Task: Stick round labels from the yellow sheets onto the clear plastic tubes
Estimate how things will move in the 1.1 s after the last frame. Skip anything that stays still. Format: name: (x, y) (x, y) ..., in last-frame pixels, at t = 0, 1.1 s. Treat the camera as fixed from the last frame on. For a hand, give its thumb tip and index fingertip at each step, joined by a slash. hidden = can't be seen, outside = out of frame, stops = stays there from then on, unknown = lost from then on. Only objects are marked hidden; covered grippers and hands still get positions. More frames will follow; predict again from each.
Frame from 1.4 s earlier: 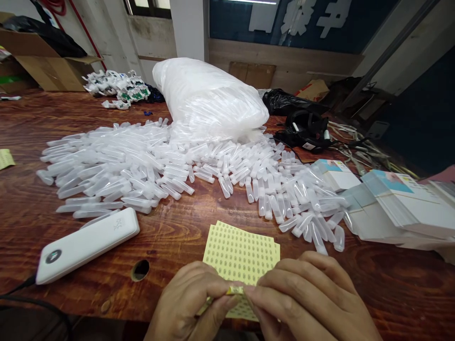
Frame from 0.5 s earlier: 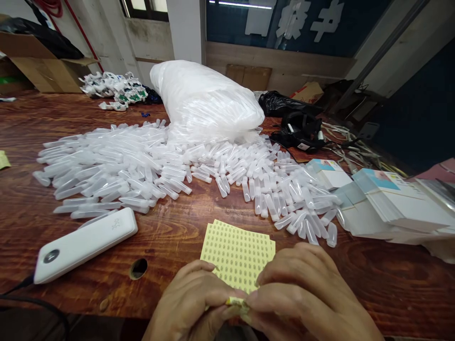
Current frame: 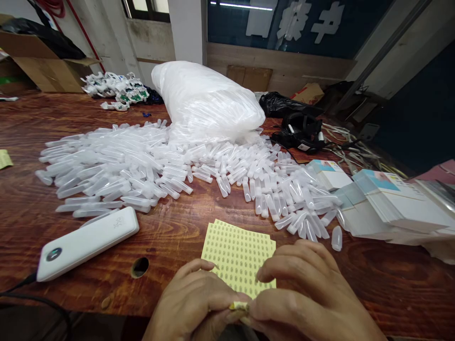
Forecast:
yellow sheet of round labels: (240, 310) (245, 320)
left hand: (237, 308)/(242, 311) (244, 316)/(245, 318)
right hand: (253, 301)/(252, 306) (260, 319)/(263, 318)

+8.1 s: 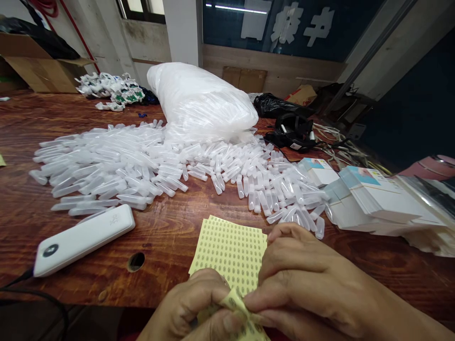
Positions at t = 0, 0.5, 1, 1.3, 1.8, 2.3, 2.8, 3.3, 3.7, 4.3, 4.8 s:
yellow sheet of round labels: (243, 319) (241, 322) (238, 314) (242, 312) (240, 305) (238, 278) (229, 257) (231, 268) stops
clear plastic tube: (177, 185) (177, 185) (177, 185) (177, 185) (177, 185) (177, 185) (177, 185) (179, 186) (220, 259) (216, 274) (216, 278)
right hand: (255, 311)/(248, 315) (249, 302)/(243, 313) (261, 299)/(260, 289) (251, 302)/(253, 295) (241, 279)/(252, 290) (241, 257)/(244, 270) (252, 247)/(249, 253) (262, 254)/(260, 257) (247, 252)/(248, 266) (234, 269)/(239, 280) (231, 265)/(231, 267)

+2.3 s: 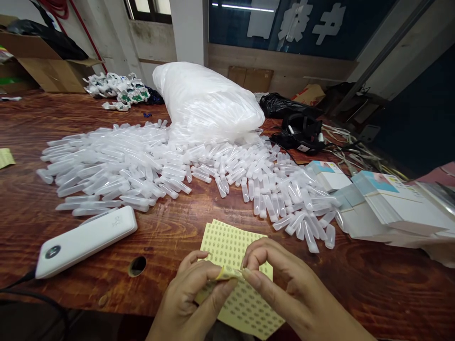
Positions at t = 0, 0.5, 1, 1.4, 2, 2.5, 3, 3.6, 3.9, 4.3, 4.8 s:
yellow sheet of round labels: (247, 303) (235, 272) (238, 284) (238, 284) (238, 284) (238, 284) (229, 285) (233, 283) (230, 291) (227, 294) (229, 294)
clear plastic tube: (181, 187) (181, 187) (182, 188) (225, 270) (221, 288) (220, 292) (186, 265) (194, 277) (197, 288) stops
left hand: (230, 283)/(233, 288) (210, 249)/(208, 222) (186, 186)/(186, 190) (225, 280)/(235, 267) (224, 301)/(236, 282) (224, 303)/(232, 286) (195, 264)/(200, 264) (214, 272)/(208, 285) (214, 278)/(208, 289) stops
right hand: (247, 270)/(250, 284) (258, 257)/(254, 262) (269, 264)/(267, 267) (253, 264)/(254, 278) (239, 283)/(245, 295) (237, 279)/(236, 279) (240, 285)/(239, 256) (244, 279)/(238, 257) (229, 278)/(224, 265) (227, 269)/(227, 271) (222, 261)/(228, 274)

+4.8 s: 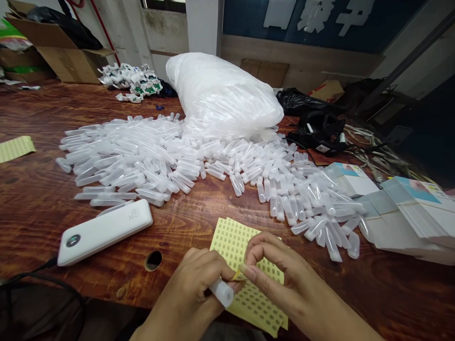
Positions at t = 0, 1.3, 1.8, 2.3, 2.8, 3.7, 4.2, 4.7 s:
yellow sheet of round labels: (256, 301) (271, 311) (271, 311) (271, 311) (271, 311) (271, 311) (251, 291) (243, 276)
clear plastic tube: (221, 291) (264, 249) (270, 275) (267, 278) (272, 274) (256, 261) (250, 256) (256, 295)
clear plastic tube: hidden (242, 241) (245, 271) (243, 280) (246, 272) (235, 262) (231, 259) (239, 300)
left hand: (235, 278)/(229, 293) (264, 226)/(260, 240) (271, 259)/(259, 260) (263, 263)/(257, 258) (274, 258)/(265, 255) (229, 172)/(227, 168) (255, 257)/(249, 261) (257, 319)/(250, 309)
right hand: (246, 264)/(252, 279) (299, 267)/(297, 282) (287, 283)/(282, 293) (286, 282)/(284, 280) (297, 276)/(286, 270) (281, 268)/(276, 259) (255, 275)/(248, 252) (247, 261)/(247, 260)

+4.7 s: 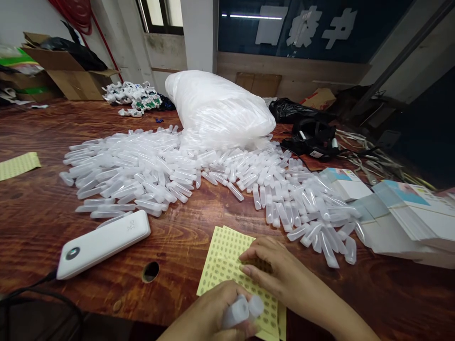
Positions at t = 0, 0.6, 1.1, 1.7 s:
right hand: (243, 270)/(243, 270) (238, 263)/(241, 267) (238, 260)/(243, 265) (239, 267)/(238, 264)

